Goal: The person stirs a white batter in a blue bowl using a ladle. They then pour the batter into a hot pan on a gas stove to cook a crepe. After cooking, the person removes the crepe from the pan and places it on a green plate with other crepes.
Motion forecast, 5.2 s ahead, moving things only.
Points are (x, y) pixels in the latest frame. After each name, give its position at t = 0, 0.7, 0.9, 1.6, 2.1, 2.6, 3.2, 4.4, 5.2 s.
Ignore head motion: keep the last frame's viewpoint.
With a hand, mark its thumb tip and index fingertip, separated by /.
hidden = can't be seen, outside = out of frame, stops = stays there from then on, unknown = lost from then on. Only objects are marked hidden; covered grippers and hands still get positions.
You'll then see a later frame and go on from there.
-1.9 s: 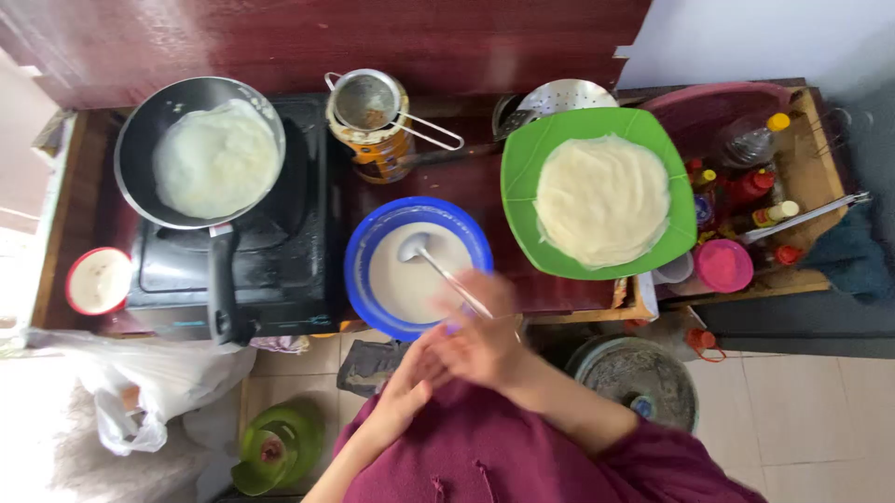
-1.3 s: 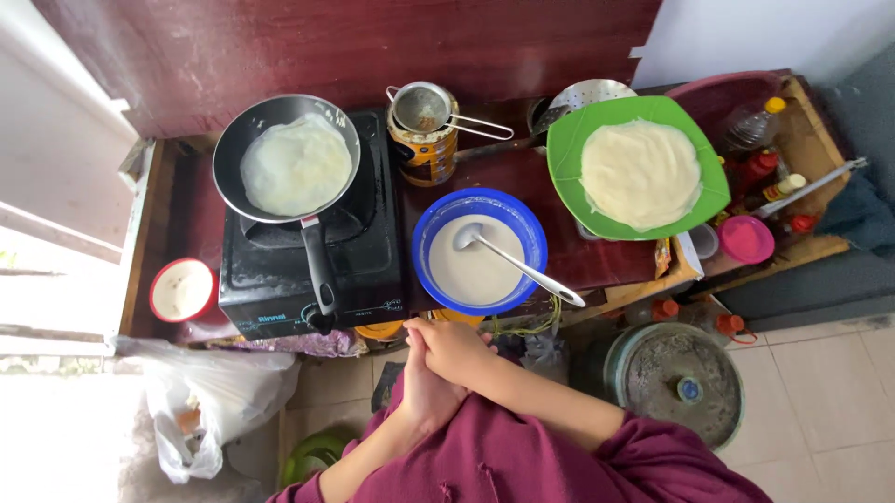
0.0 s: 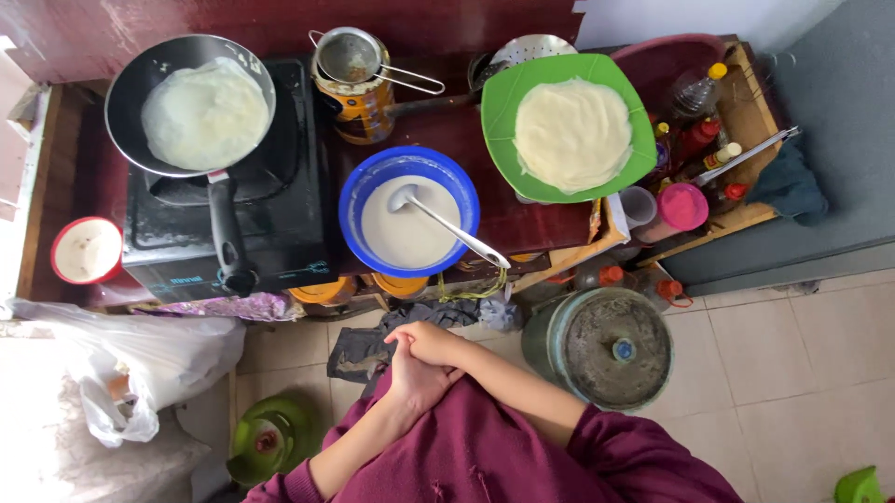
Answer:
left hand: (402, 330)/(440, 320) (477, 327)/(520, 339) (458, 331)/(503, 342) (339, 306)/(396, 314) (340, 304)/(388, 323) (310, 305)/(365, 321) (321, 305)/(375, 319) (446, 298)/(491, 302) (475, 305)/(507, 312)
right hand: (411, 343)/(384, 343) (485, 348)/(463, 340) (462, 355)/(445, 345) (353, 329)/(337, 326) (344, 326)/(336, 315) (321, 329)/(310, 320) (332, 332)/(322, 323) (451, 329)/(437, 322) (475, 334)/(462, 326)

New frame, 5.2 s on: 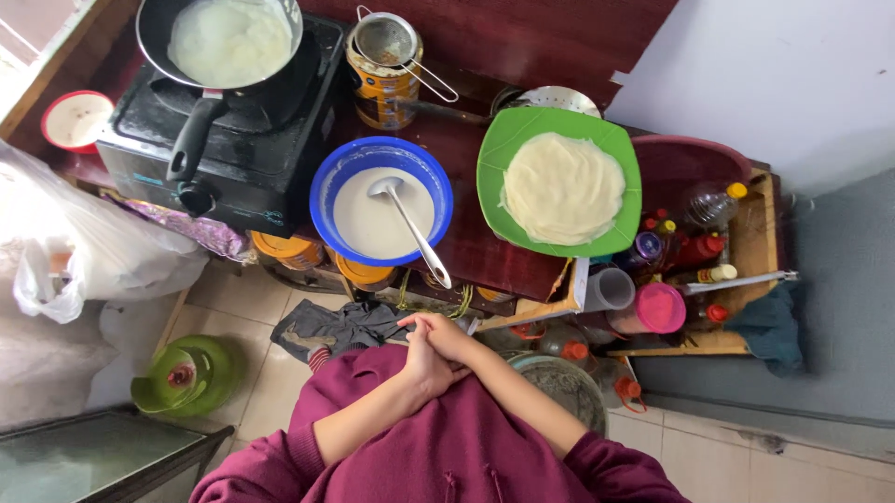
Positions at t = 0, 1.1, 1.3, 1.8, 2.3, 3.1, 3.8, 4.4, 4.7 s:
metal ladle: (413, 229) (413, 229) (413, 229) (413, 229) (413, 229) (413, 229) (412, 203) (398, 220) (403, 234)
left hand: (416, 311)/(448, 332) (355, 333)/(388, 335) (328, 321)/(364, 325) (269, 269)/(321, 299) (265, 260)/(315, 291) (268, 237)/(307, 255) (325, 239)/(331, 229) (343, 244)/(321, 217) (345, 248)/(327, 222)
right hand: (407, 340)/(399, 328) (349, 339)/(341, 329) (324, 337)/(316, 329) (268, 297)/(264, 290) (261, 285)/(259, 279) (346, 240)/(342, 229) (426, 242)/(434, 215) (420, 245)/(423, 241) (437, 260)/(430, 246)

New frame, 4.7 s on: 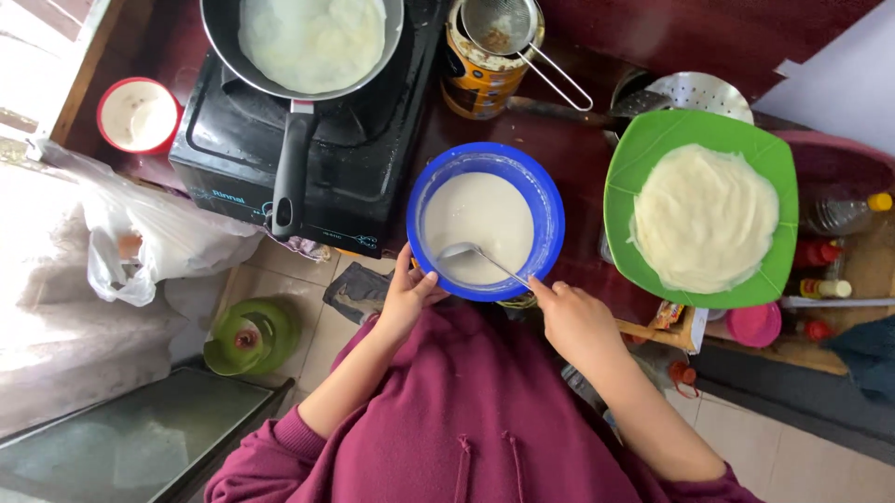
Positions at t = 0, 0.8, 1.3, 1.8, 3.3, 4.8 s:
metal ladle: (506, 271) (539, 210) (502, 278) (539, 236) (519, 224) (484, 251)
right hand: (546, 305)/(535, 285) (572, 247)/(553, 218) (509, 288)/(509, 271) (540, 280)/(549, 269) (526, 264)/(525, 242) (491, 286)/(496, 274)

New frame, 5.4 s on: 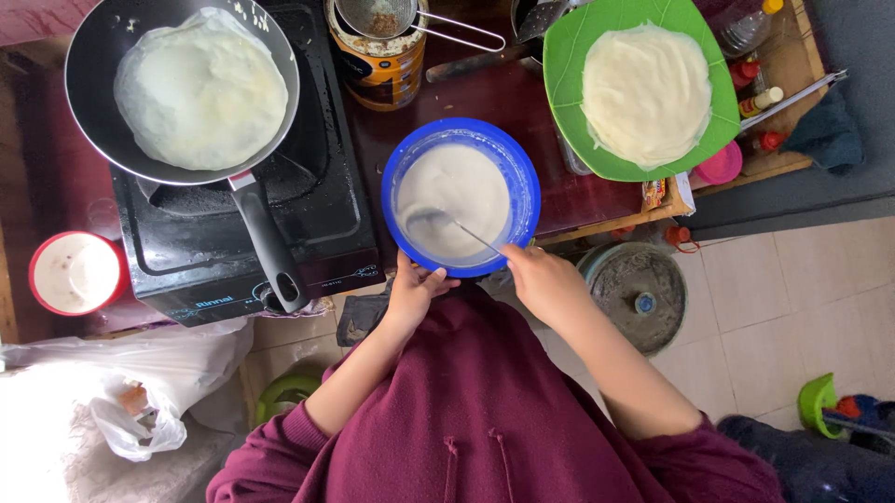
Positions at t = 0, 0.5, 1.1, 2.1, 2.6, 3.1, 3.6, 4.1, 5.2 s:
metal ladle: (478, 239) (509, 177) (490, 242) (501, 211) (494, 203) (494, 204) (495, 199) (499, 195) (519, 201)
right hand: (513, 264)/(502, 251) (544, 214)/(530, 198) (521, 260)/(518, 250) (524, 242)/(541, 211) (514, 228)/(542, 194) (518, 228)/(545, 195) (517, 226)/(544, 193) (522, 223)/(545, 189) (546, 222)/(553, 184)

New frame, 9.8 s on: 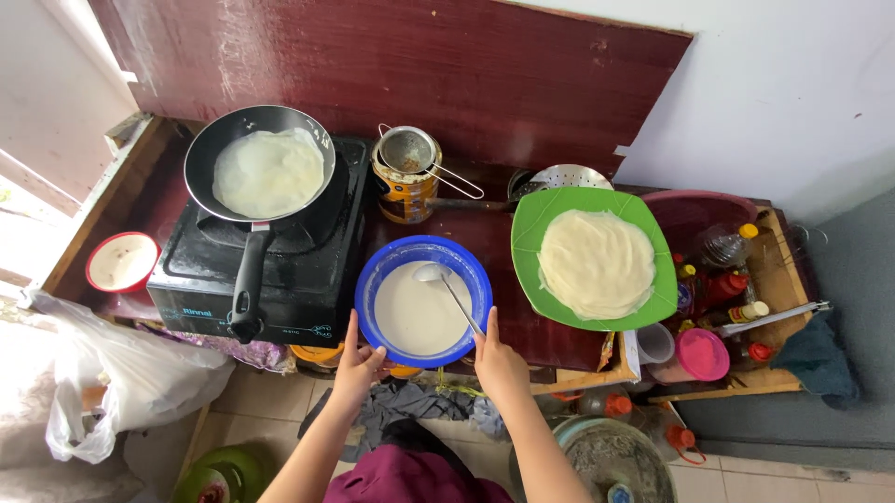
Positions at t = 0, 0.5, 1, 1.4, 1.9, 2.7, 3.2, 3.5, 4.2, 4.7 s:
metal ladle: (461, 306) (459, 310) (459, 310) (460, 309) (461, 311) (454, 312) (452, 307) (456, 307) (441, 306) (445, 309)
right hand: (476, 338)/(493, 311) (474, 337)/(491, 311) (474, 338)/(491, 311) (475, 338)/(492, 312) (475, 340)/(493, 313) (466, 342)/(487, 315) (459, 340)/(481, 313) (460, 336)/(482, 312) (446, 334)/(478, 312) (451, 338)/(483, 319)

